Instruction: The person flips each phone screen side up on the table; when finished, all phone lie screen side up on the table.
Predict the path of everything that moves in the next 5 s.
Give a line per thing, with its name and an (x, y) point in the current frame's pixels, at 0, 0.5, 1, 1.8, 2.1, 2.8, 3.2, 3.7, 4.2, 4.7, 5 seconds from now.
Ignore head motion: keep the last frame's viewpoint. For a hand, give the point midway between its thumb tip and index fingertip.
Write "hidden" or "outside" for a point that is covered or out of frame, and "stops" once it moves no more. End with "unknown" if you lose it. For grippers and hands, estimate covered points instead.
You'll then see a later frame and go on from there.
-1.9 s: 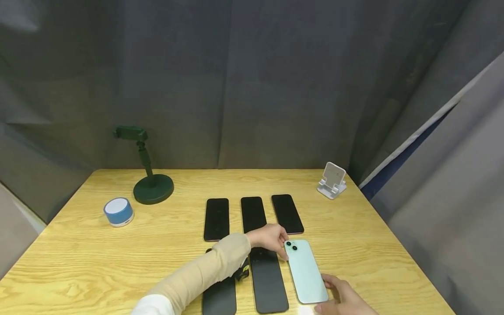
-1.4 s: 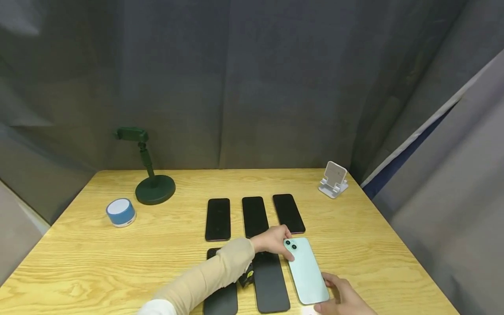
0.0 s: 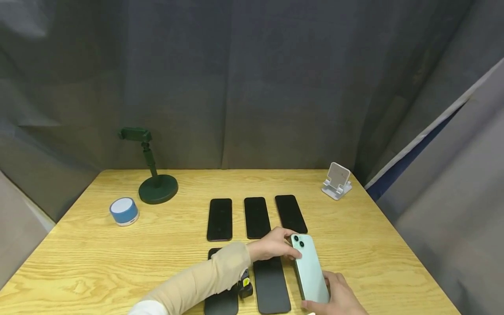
left hand: (309, 245) (307, 243) (308, 238) (313, 236) (307, 237) (304, 239) (303, 239) (301, 243) (298, 251) (298, 254) (301, 258)
right hand: (317, 284) (317, 289) (314, 290) (312, 255) (317, 255) (333, 255) (332, 253) (328, 254) (325, 257) stops

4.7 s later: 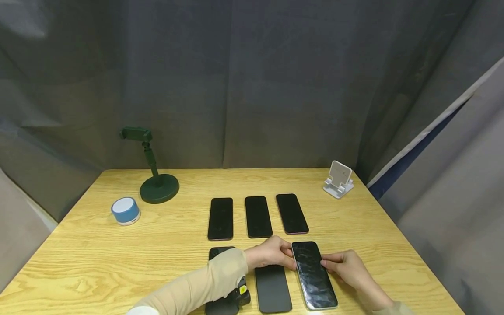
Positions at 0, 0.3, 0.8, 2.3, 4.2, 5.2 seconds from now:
mint green smartphone: (314, 275) (313, 273) (312, 274) (302, 278) stops
left hand: (299, 253) (302, 257) (300, 261) (266, 246) (266, 245) (272, 241)
right hand: (326, 257) (327, 257) (326, 257) (297, 297) unknown

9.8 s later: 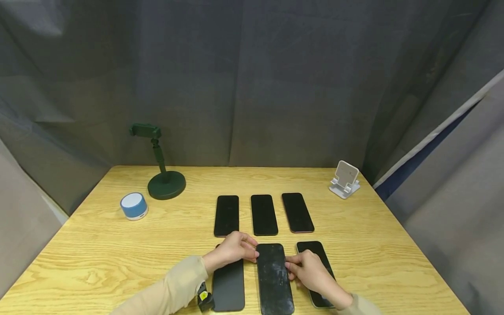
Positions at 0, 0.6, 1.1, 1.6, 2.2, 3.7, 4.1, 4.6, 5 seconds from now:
left hand: (265, 247) (265, 248) (265, 248) (248, 237) (229, 243) stops
right hand: (290, 260) (289, 258) (290, 255) (272, 274) (253, 293) (251, 293) (243, 287) (230, 279) (224, 281)

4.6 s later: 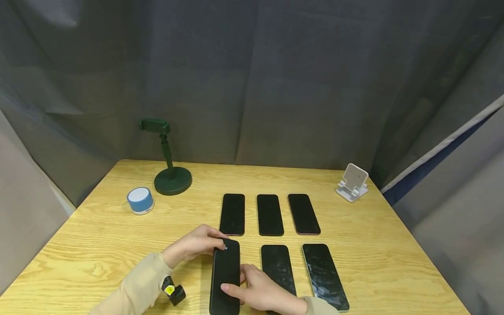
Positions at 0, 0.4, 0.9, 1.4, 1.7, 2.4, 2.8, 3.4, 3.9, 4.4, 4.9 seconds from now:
left hand: (236, 242) (239, 243) (241, 245) (238, 244) (237, 244) (236, 240) (233, 243) (228, 243) (226, 242) (227, 247) (225, 252)
right hand: (235, 278) (229, 281) (229, 283) (230, 276) (230, 268) (231, 259) (232, 250) (243, 252) (249, 250) (249, 256) (250, 250)

